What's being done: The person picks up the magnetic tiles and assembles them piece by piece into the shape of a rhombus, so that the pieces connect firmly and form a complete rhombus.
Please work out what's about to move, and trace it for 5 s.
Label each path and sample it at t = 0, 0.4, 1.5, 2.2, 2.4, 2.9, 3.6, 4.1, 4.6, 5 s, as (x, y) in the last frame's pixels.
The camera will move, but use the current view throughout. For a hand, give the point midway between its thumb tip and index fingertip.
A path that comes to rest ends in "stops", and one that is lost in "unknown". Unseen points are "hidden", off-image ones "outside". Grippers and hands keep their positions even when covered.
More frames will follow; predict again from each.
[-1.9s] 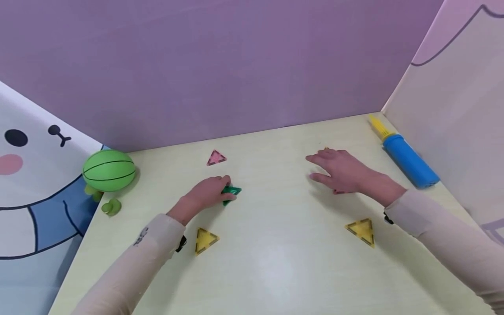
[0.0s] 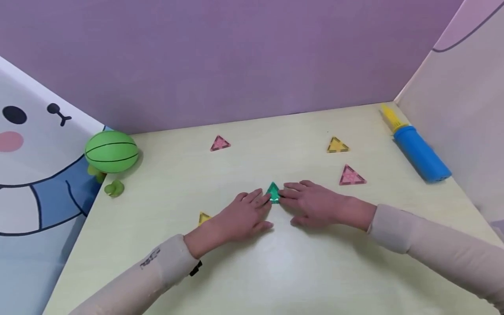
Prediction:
green triangular magnetic tile: (272, 194) (276, 198) (273, 205) (274, 204) (274, 204) (276, 200) (274, 195) (271, 193) stops
pink triangular magnetic tile: (220, 144) (220, 144) (221, 144) (245, 150) (255, 154) (273, 168) (271, 177) (268, 178) stops
left hand: (270, 214) (266, 206) (216, 138) (245, 150) (256, 155) (271, 167) (264, 183) (255, 175) (274, 212) (273, 212)
right hand: (283, 211) (282, 219) (279, 227) (280, 227) (279, 227) (280, 223) (276, 215) (277, 194) (266, 172) (267, 176)

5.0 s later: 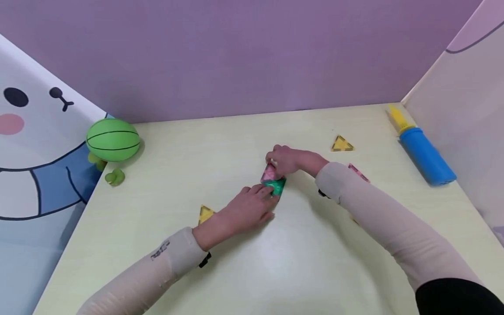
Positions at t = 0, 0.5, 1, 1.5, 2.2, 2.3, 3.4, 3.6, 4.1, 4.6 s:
yellow triangular magnetic tile: (206, 214) (206, 214) (206, 214) (206, 214) (206, 214) (206, 214) (214, 215) (230, 207) (252, 193) (257, 192)
left hand: (275, 208) (273, 207) (269, 202) (261, 182) (260, 178) (253, 175) (212, 216) (227, 208) (249, 195) (252, 195)
right hand: (270, 171) (268, 168) (269, 173) (269, 178) (277, 178) stops

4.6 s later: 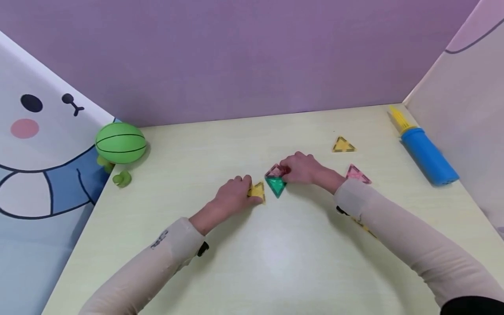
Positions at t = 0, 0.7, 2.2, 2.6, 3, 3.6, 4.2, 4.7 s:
yellow triangular magnetic tile: (257, 192) (260, 193) (260, 193) (260, 193) (260, 193) (263, 192) (267, 187) (268, 182)
left hand: (254, 195) (249, 198) (245, 194) (240, 193) (238, 190) (254, 185) (269, 177) (272, 182)

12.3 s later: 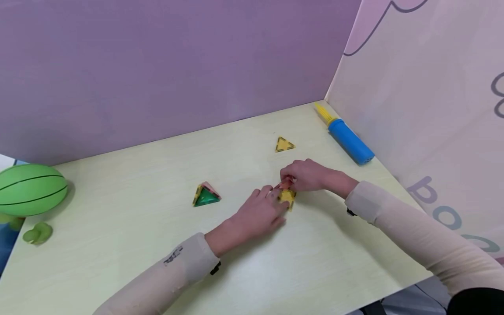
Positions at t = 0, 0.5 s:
left hand: (284, 212) (278, 189)

